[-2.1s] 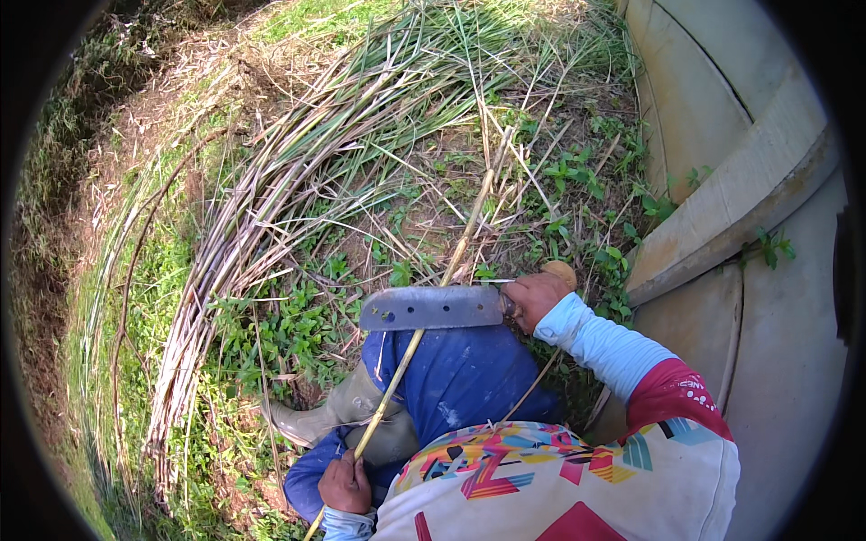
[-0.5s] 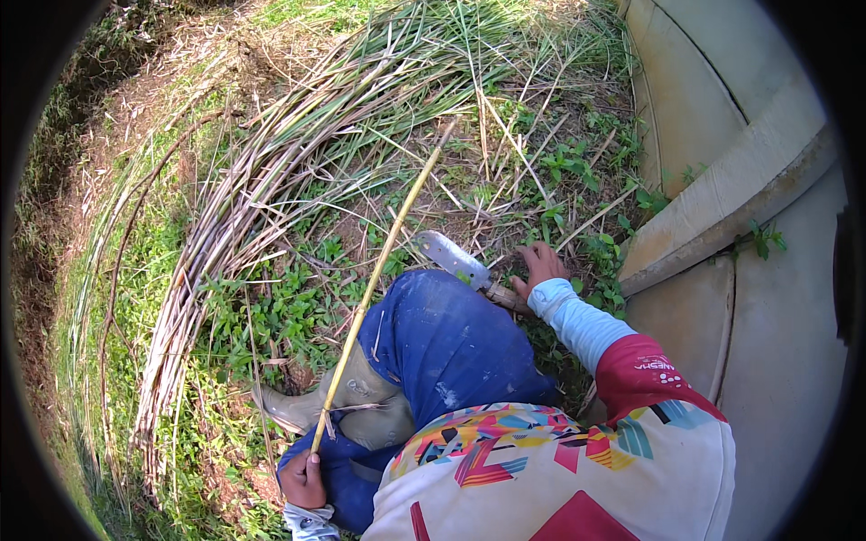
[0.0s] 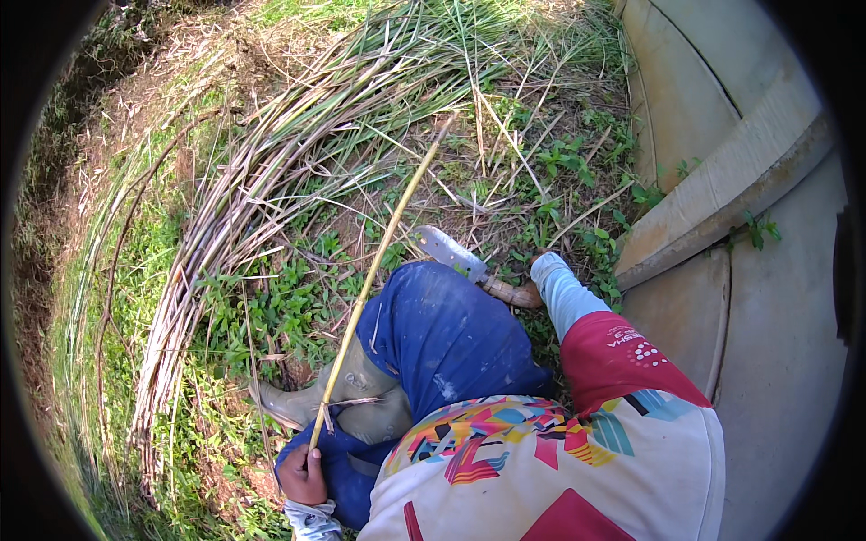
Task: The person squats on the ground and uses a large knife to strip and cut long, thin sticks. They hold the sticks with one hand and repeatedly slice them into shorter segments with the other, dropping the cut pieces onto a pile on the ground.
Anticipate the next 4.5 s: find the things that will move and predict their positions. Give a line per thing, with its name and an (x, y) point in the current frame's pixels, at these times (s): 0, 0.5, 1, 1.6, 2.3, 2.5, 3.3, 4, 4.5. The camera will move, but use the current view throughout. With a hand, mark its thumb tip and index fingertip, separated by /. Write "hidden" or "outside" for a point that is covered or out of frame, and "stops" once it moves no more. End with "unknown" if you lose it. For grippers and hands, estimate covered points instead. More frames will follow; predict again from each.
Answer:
stripped yellow cane stalk: (361, 300) (353, 325) (330, 429) (226, 540) outside outside outside hidden hidden
left hand: (314, 449)/(313, 448) (316, 453)/(313, 451) (319, 460)/(314, 451) outside outside outside outside (270, 508)/(266, 507) (278, 441)/(273, 440)
right hand: (533, 260)/(532, 257) (578, 217)/(581, 207) (479, 171)/(446, 139) (338, 267)/(342, 266) (326, 506)/(290, 509) (337, 436)/(306, 426) (384, 377)/(370, 371) (389, 406)/(373, 392) (387, 421)/(366, 405)

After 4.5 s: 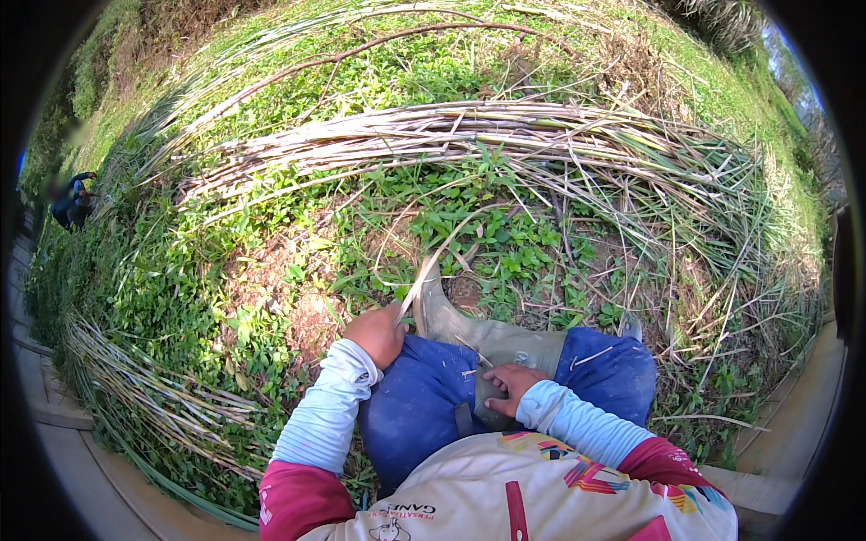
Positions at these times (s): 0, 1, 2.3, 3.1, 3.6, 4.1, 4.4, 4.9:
large knife with holes in the blade: (631, 327) (631, 327) (631, 327) (631, 327) (631, 327) (631, 327) (631, 327) (638, 376)
leafy cane stalk with dry sheath: hidden hidden (502, 176) (665, 229) (647, 293) (616, 323) (620, 322) (635, 306)
left hand: (405, 322)/(396, 315) (439, 268)/(436, 246) (215, 231)/(208, 238) (127, 321)/(115, 310) (189, 308)/(188, 293) (497, 340)/(508, 308) (517, 338)/(519, 329) (530, 308)/(517, 310)
right hand: (489, 404)/(489, 377) (729, 299)/(730, 294) (651, 315)/(657, 311) (781, 239)/(775, 232) (756, 308)/(752, 301) (645, 306)/(646, 306) (645, 360)/(649, 360) (611, 420)/(619, 409)

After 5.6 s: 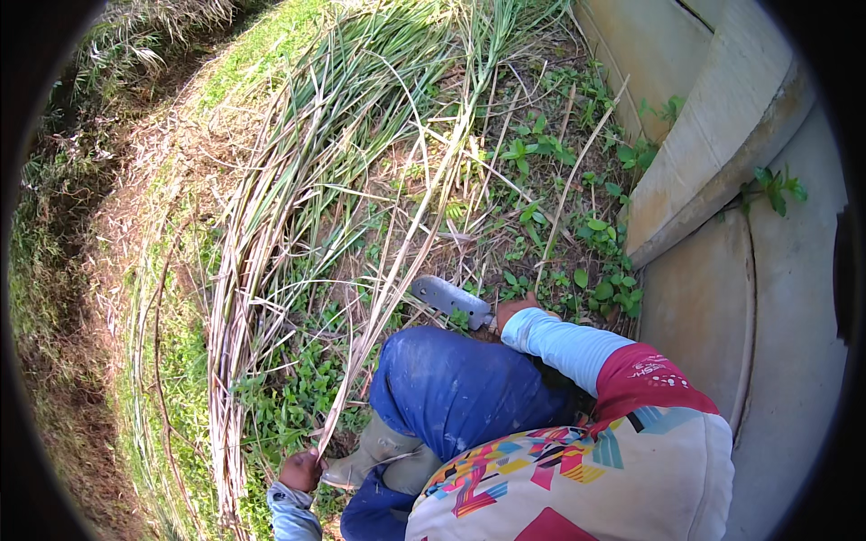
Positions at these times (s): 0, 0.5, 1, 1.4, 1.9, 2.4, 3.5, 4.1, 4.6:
large knife with holes in the blade: (467, 307) (520, 255) (485, 216) (483, 196) (494, 186) (491, 204) (483, 208) (472, 169) (491, 227)
leafy cane stalk with dry sheath: (379, 318) (389, 337) (376, 398) (339, 484) (364, 432) (381, 370) (373, 399) (371, 410) (351, 417)
left hand: (314, 448)/(323, 469) (322, 492)/(329, 513) (335, 484)/(344, 505) (345, 451)/(352, 469) (369, 423)/(365, 420) (344, 448)/(347, 450) (315, 514)/(319, 519) (318, 512)/(322, 519) (299, 536)/outside
right hand: (505, 327)/(508, 317) (538, 287)/(537, 278) (490, 247)/(493, 244) (484, 205)/(489, 207) (500, 197)/(504, 199) (496, 239)/(498, 235) (495, 238)/(499, 236) (489, 230)/(508, 213) (508, 273)/(522, 256)

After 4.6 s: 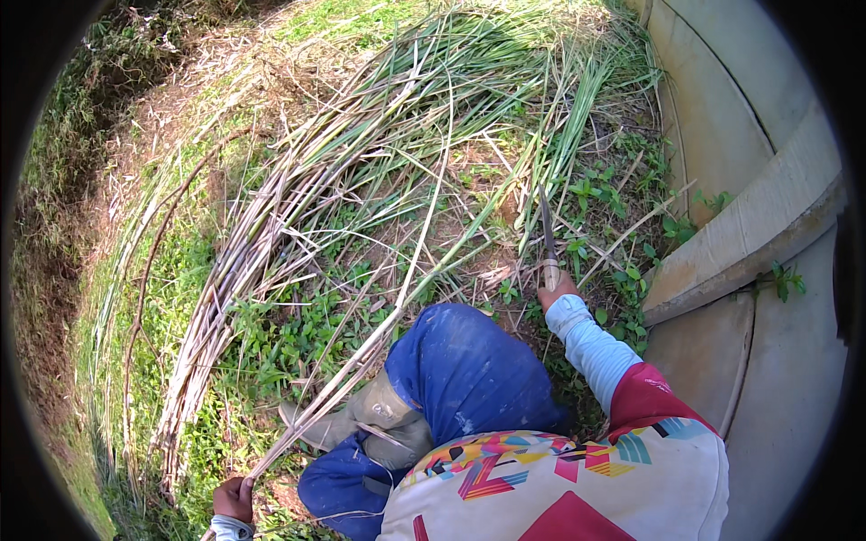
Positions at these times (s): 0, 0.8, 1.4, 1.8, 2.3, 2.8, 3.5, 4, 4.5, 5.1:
large knife with holes in the blade: (548, 243) hidden hidden (527, 287) stops
leafy cane stalk with dry sheath: (345, 376) (296, 328) (145, 400) outside outside (502, 139) (461, 186) (443, 214) (414, 154) (434, 243)
left hand: (247, 479)/(247, 486) (217, 482)/(209, 476) unknown
right hand: (542, 291)/(557, 281) (493, 288)/(511, 241) (317, 311)/(313, 283) (197, 7)/(229, 31) outside (503, 116)/(496, 120) (473, 162)/(469, 164) (408, 237)/(402, 246) (481, 211)/(476, 213) (563, 223)/(554, 209)

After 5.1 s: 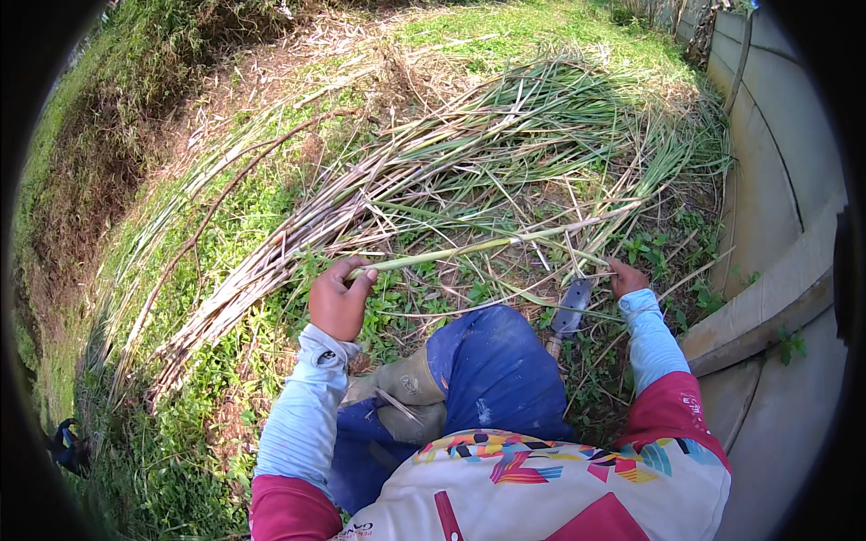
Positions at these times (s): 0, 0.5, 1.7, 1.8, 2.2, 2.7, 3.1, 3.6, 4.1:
leafy cane stalk with dry sheath: (507, 242) (500, 280) (486, 283) (482, 285) (480, 281) (456, 310) (462, 311) (461, 307) (476, 302)
left hand: (373, 271)/(370, 264) (396, 356)/(391, 341) (384, 357)/(378, 343) (385, 359)/(380, 345) (388, 350)/(390, 332) (385, 364)/(384, 358) (381, 370)/(379, 363) (375, 368)/(372, 362) (384, 364)/(381, 352)
right hand: (611, 270)/(606, 256) (558, 301)/(574, 236) (505, 227)/(497, 228) (525, 210)/(516, 207) (497, 232)/(519, 193) (393, 367)/(386, 353) (383, 368)/(385, 359) (391, 293)/(393, 293) (405, 331)/(417, 330)

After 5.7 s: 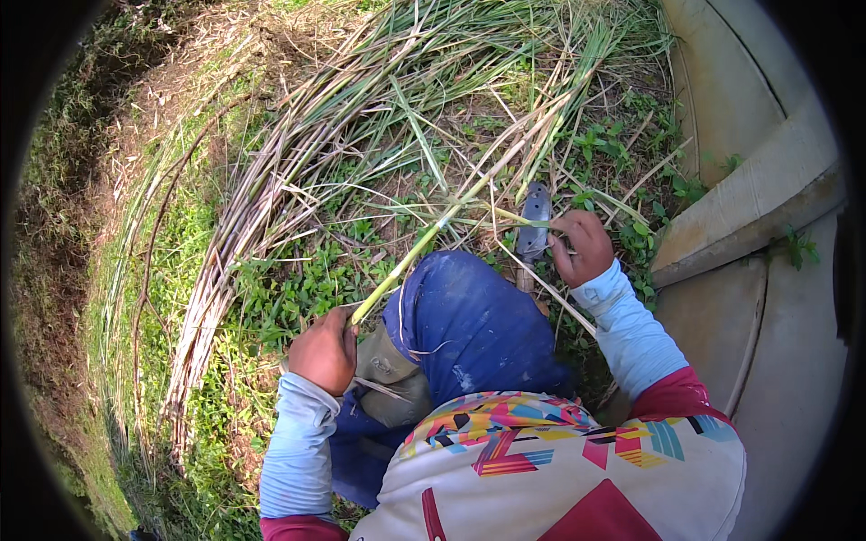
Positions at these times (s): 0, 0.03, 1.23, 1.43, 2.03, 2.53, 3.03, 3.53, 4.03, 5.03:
large knife with holes in the blade: (532, 237) (532, 237) (630, 201) (528, 197) (426, 280) (443, 279) (464, 260) (486, 232) (502, 214) (581, 143)
leafy cane stalk with dry sheath: (447, 219) (442, 217) (490, 196) (496, 192) (505, 197) (510, 200) (496, 215) (487, 226) (486, 232) (467, 216)
left hand: (349, 331)/(343, 321) (350, 329)/(343, 318) (408, 281)/(419, 293) (420, 273)/(433, 283) (430, 271)/(440, 266) (432, 286)/(441, 296) (429, 308)/(424, 297) (410, 325)/(412, 306) (402, 340)/(408, 313) (370, 338)/(367, 321)
right hand: (558, 233)/(561, 215) (541, 255)/(542, 242) (588, 242)/(616, 220) (550, 272)/(559, 236) (506, 317)/(496, 285) (527, 302)/(509, 269) (550, 288)/(530, 250) (554, 272)/(529, 239) (573, 244)/(542, 217) (586, 200)/(589, 168)

